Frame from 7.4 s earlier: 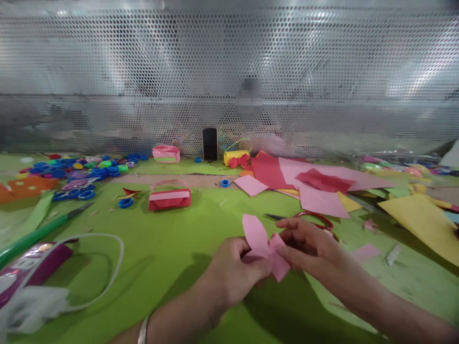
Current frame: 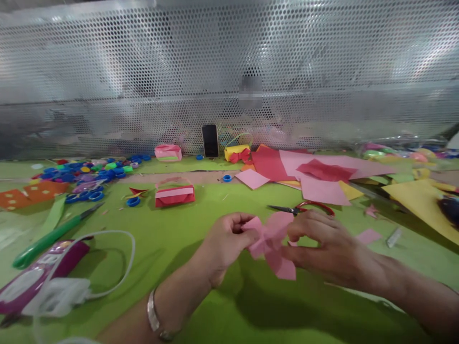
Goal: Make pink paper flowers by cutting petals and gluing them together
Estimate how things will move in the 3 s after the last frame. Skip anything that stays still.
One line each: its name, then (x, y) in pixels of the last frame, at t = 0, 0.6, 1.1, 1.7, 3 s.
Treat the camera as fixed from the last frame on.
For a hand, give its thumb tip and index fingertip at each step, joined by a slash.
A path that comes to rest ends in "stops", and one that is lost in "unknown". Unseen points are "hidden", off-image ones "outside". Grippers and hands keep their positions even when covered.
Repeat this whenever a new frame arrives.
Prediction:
pink paper petal cutout: (271, 241) (266, 238) (268, 238) (268, 241) (270, 226)
left hand: (261, 235)/(258, 222) (263, 245)/(261, 227) (264, 247)/(265, 230) (269, 248)/(269, 235) (257, 216)/(262, 214)
right hand: (288, 245)/(287, 255) (277, 247)/(274, 252) (273, 245)/(280, 262) (271, 246)/(285, 265) (291, 234)/(288, 243)

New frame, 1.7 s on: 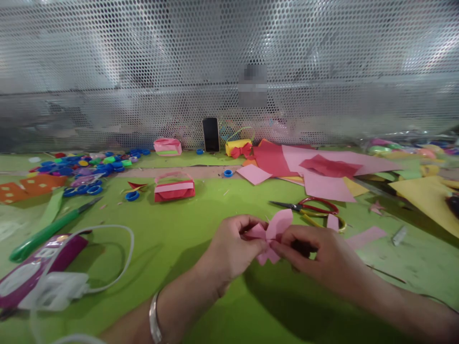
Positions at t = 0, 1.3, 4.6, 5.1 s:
pink paper petal cutout: (270, 238) (272, 223) (272, 242) (272, 242)
left hand: (270, 245)/(271, 231) (258, 212)/(264, 210) (266, 242)/(276, 231) (266, 246)/(269, 233)
right hand: (273, 243)/(287, 262) (294, 231)/(291, 240) unknown

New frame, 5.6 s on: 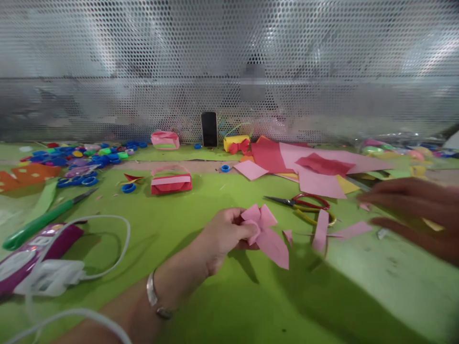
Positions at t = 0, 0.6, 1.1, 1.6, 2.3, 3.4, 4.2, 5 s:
left hand: (258, 234)/(259, 223) (266, 236)/(269, 222) (267, 236)/(269, 229) (268, 238)/(271, 230) (270, 237)/(271, 244) (275, 237)/(277, 233) (268, 226)/(271, 228) (271, 239)/(274, 231)
right hand: (373, 216)/(358, 210) (269, 234)/(273, 245) (271, 230)/(280, 243) (269, 228)/(290, 248) (274, 236)/(288, 245) (273, 232)/(279, 250) (274, 231)/(284, 249) (274, 234)/(279, 248)

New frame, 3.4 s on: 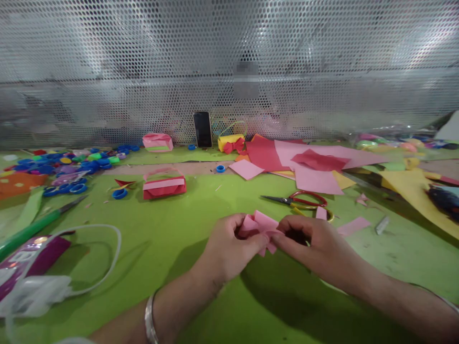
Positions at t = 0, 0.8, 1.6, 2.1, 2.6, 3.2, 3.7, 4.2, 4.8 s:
pink paper petal cutout: (260, 230) (263, 232) (264, 236) (266, 232) (266, 232) (271, 241) (271, 247) (267, 246) (267, 247)
left hand: (272, 239)/(274, 235) (265, 228)/(268, 230) (268, 241)/(271, 232) (275, 242)/(270, 224) (270, 236)/(268, 238) (279, 233)/(268, 248) (275, 235)/(267, 250) (269, 229)/(269, 245) (278, 230)/(272, 244)
right hand: (270, 234)/(277, 252) (271, 232)/(282, 250) (271, 235)/(277, 250) (273, 235)/(284, 250) (278, 223)/(278, 224) (280, 227)/(281, 233) (282, 233)/(281, 241) (283, 237)/(273, 243) (276, 234)/(277, 242)

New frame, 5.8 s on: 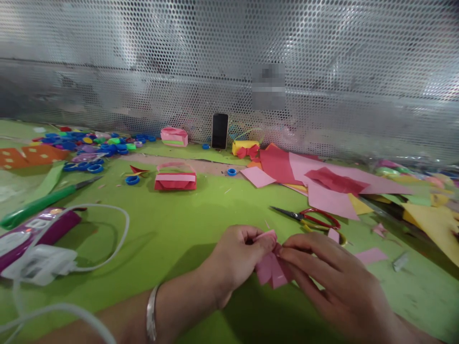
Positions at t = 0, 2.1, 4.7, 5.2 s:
pink paper petal cutout: (272, 259) (274, 259) (269, 236) (270, 236)
left hand: (283, 229)/(277, 254) (272, 236)/(268, 237) (267, 228)/(257, 229) (268, 229)/(260, 230)
right hand: (293, 259)/(279, 260) (347, 244)/(337, 237) unknown

